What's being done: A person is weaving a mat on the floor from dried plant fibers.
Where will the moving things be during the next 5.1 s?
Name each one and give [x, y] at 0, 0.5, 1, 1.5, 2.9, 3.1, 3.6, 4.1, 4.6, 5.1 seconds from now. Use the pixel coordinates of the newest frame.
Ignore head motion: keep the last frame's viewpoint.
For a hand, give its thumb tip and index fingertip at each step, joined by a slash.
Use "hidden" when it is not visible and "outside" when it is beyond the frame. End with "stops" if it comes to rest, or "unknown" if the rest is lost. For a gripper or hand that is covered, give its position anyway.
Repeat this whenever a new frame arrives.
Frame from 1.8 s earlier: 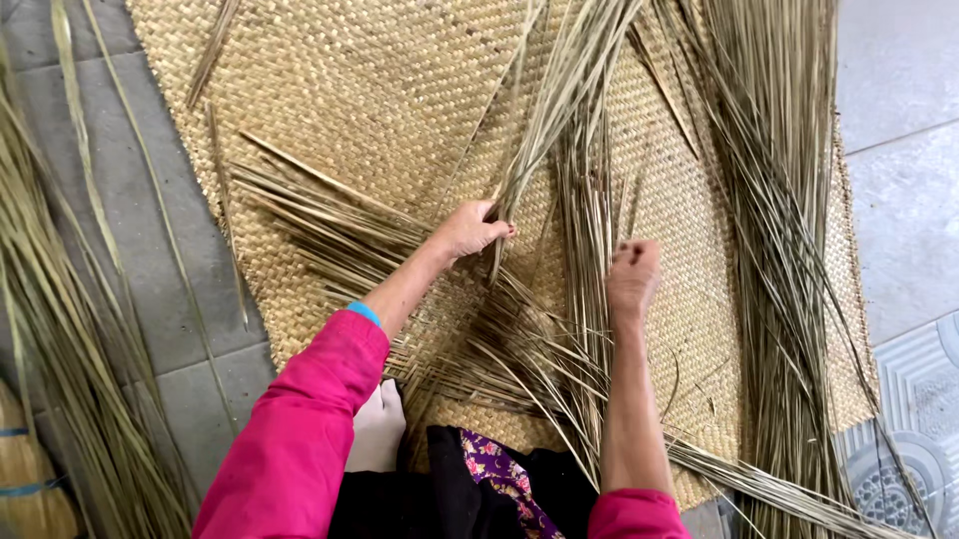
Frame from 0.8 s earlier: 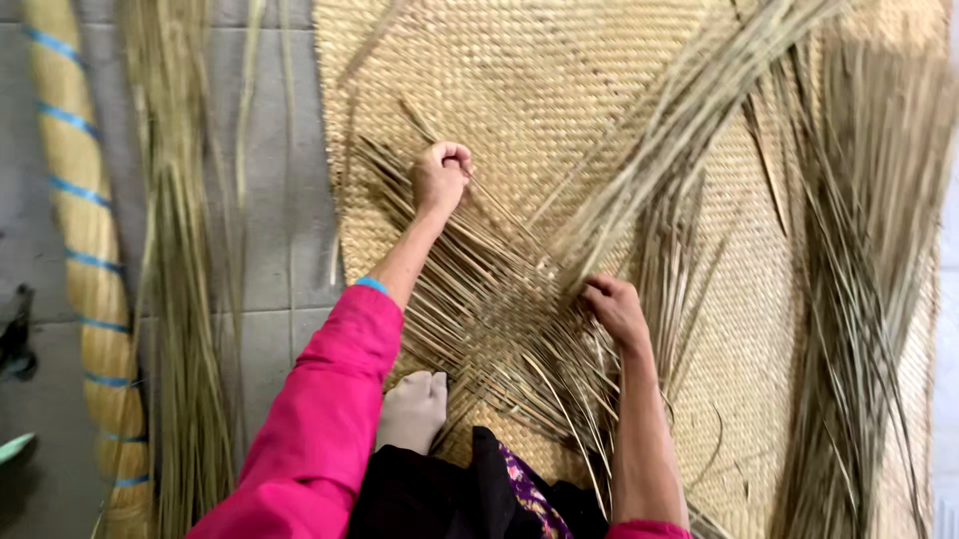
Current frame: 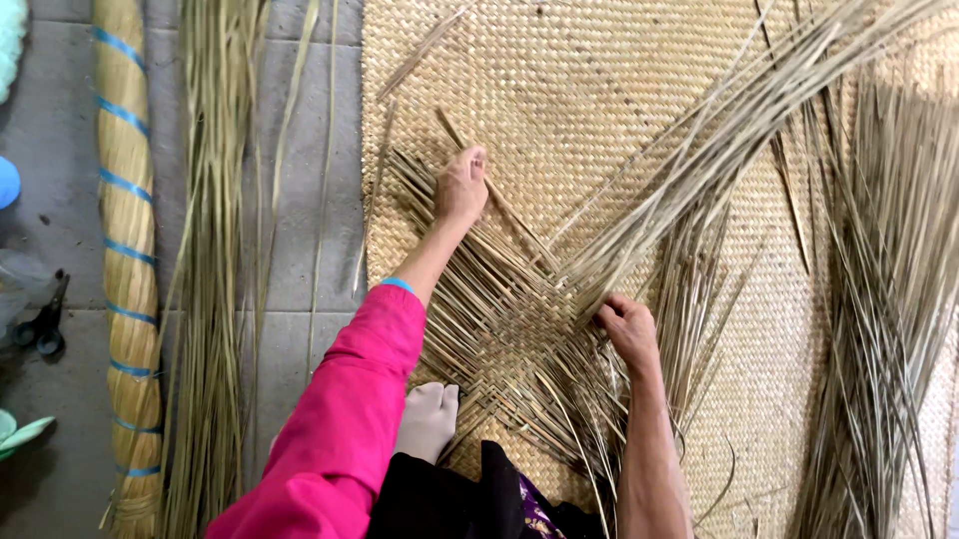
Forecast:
partly woven mat with long loose fiber ends: [547, 307] [556, 316] [558, 315] [566, 312] [580, 319] [580, 323] stops
single dried fiber strand: [502, 202] [494, 237] hidden hidden hidden hidden hidden hidden hidden hidden
left hand: [479, 167]/[489, 163] [536, 263]/[545, 257] [568, 279]/[560, 272] [568, 279]/[558, 281] [633, 301]/[622, 256] [624, 295]/[615, 283] [626, 287]/[616, 274] [618, 282]/[622, 270] stops
right hand: [590, 308]/[585, 308] [596, 320]/[587, 320] [577, 295]/[587, 305] [597, 287]/[605, 279] [634, 257]/[621, 262] [636, 271]/[633, 250] [687, 339]/[684, 335] [711, 344]/[714, 335] [727, 372]/[732, 361] [708, 358]/[709, 358]

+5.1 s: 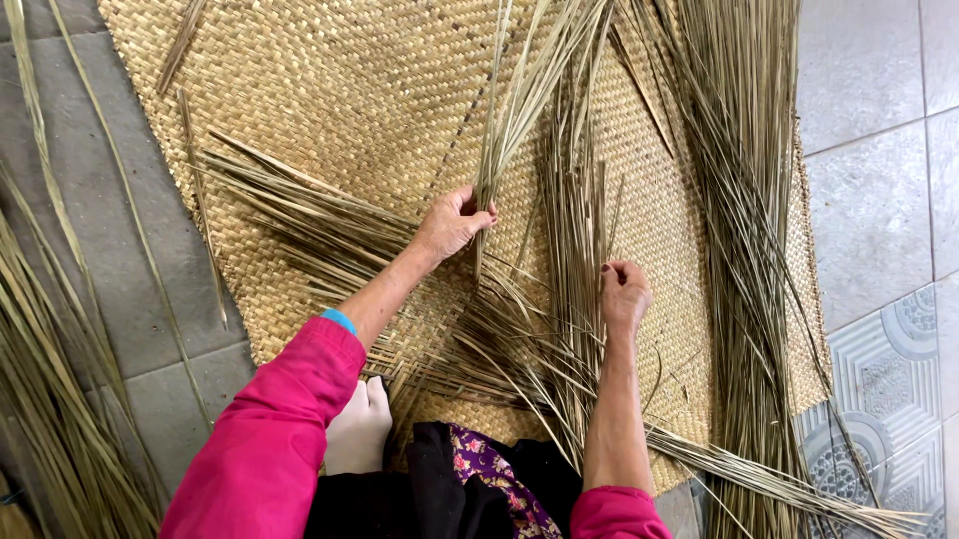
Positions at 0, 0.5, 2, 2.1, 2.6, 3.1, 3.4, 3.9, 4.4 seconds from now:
partly woven mat with long loose fiber ends: [468, 284] [468, 285] [439, 271] [438, 272] [452, 274] [454, 271] [459, 270] [461, 273] [466, 283]
single dried fiber strand: [608, 258] [578, 268] [361, 182] [362, 182] [362, 211] hidden hidden hidden hidden
left hand: [492, 222]/[495, 210] [493, 220]/[495, 210] [420, 204]/[419, 203] [429, 210]/[426, 210] [442, 220]/[436, 220] [448, 230]/[449, 230] [460, 235]/[448, 238] [498, 243]/[481, 206] [496, 232]/[485, 230]
right hand: [606, 268]/[607, 267] [587, 276]/[580, 264] [487, 248]/[478, 249] [488, 247]/[480, 248] [506, 248]/[496, 244] [467, 236]/[473, 229] [470, 228]/[476, 219] [476, 208]/[480, 199] [553, 267]/[558, 266]

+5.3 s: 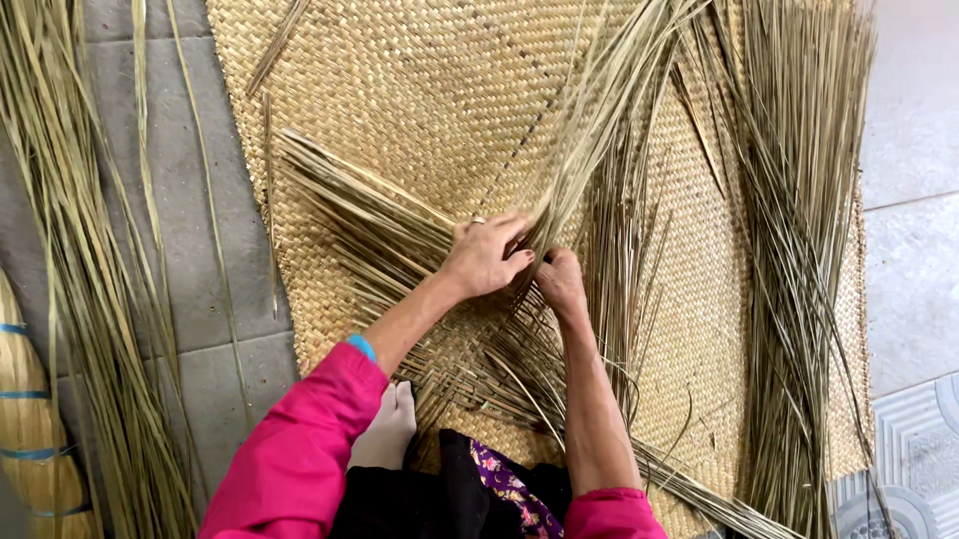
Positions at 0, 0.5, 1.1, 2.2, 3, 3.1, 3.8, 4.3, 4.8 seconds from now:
partly woven mat with long loose fiber ends: [502, 296] [490, 281] [477, 276] [488, 274] [503, 281] stops
single dried fiber strand: [532, 255] [418, 186] [389, 170] [407, 207] hidden hidden hidden hidden hidden
left hand: [536, 257]/[533, 228] [453, 216]/[461, 205] [423, 192]/[426, 191] [488, 234]/[486, 234] [557, 253]/[536, 230] [551, 243]/[538, 231] [545, 240]/[536, 216] [544, 235]/[535, 217] [544, 232]/[535, 217]
right hand: [507, 248]/[511, 262] [530, 264]/[524, 267] [524, 261]/[520, 253] [514, 241]/[520, 243] [542, 214]/[523, 204] [594, 221]/[596, 196] [651, 284]/[667, 281] [636, 281]/[639, 275] [649, 273]/[648, 271]

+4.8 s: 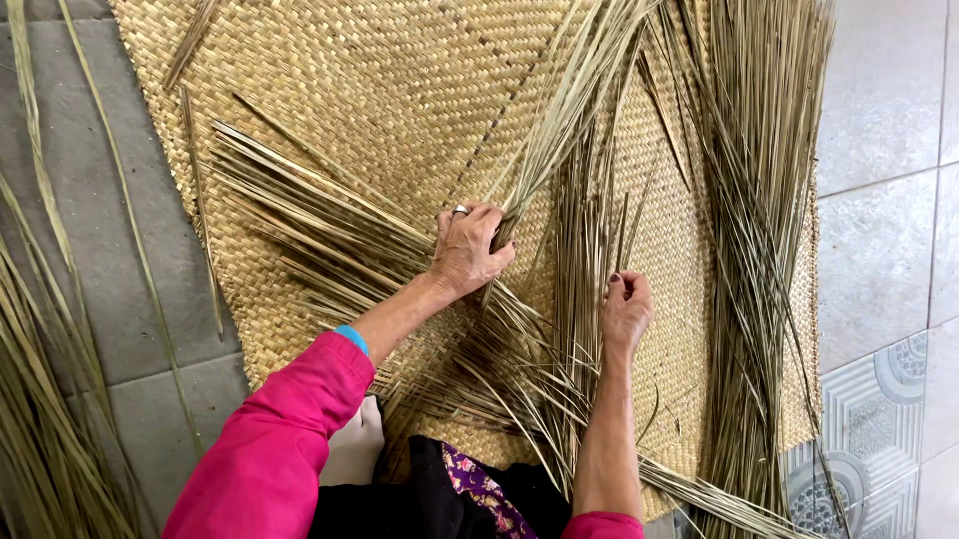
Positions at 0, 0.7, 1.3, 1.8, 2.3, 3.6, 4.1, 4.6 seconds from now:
partly woven mat with long loose fiber ends: [470, 304] [474, 298] [454, 295] [450, 292] [452, 294] [464, 301] stops
single dried fiber strand: [616, 273] [504, 245] [386, 182] [362, 174] [362, 217] hidden hidden hidden
single dried fiber strand: hidden hidden hidden hidden hidden hidden [589, 263] [507, 240]
left hand: [512, 243]/[502, 227] [516, 247]/[511, 226] [422, 225]/[432, 222] [396, 207]/[401, 201] [435, 242]/[434, 236] [501, 253]/[487, 245] [500, 248]/[495, 235] [511, 249]/[494, 247]
right hand: [619, 279]/[617, 276] [514, 261]/[508, 266] [501, 269]/[492, 269] [503, 273]/[496, 273] [503, 283]/[493, 283] [555, 252]/[569, 227] [590, 270]/[589, 260] [512, 244]/[509, 246]

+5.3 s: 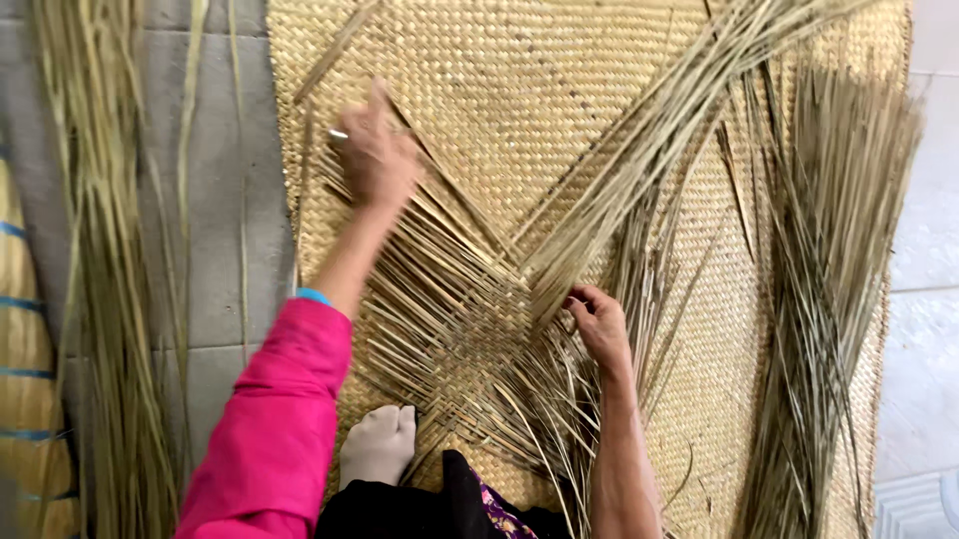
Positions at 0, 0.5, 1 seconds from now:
single dried fiber strand: [457, 192] [464, 198] [452, 216]
left hand: [386, 130]/[373, 71] [504, 257]/[507, 247] [510, 251]/[509, 250]
right hand: [571, 305]/[563, 290] [556, 293]/[552, 289] [559, 301]/[550, 297]

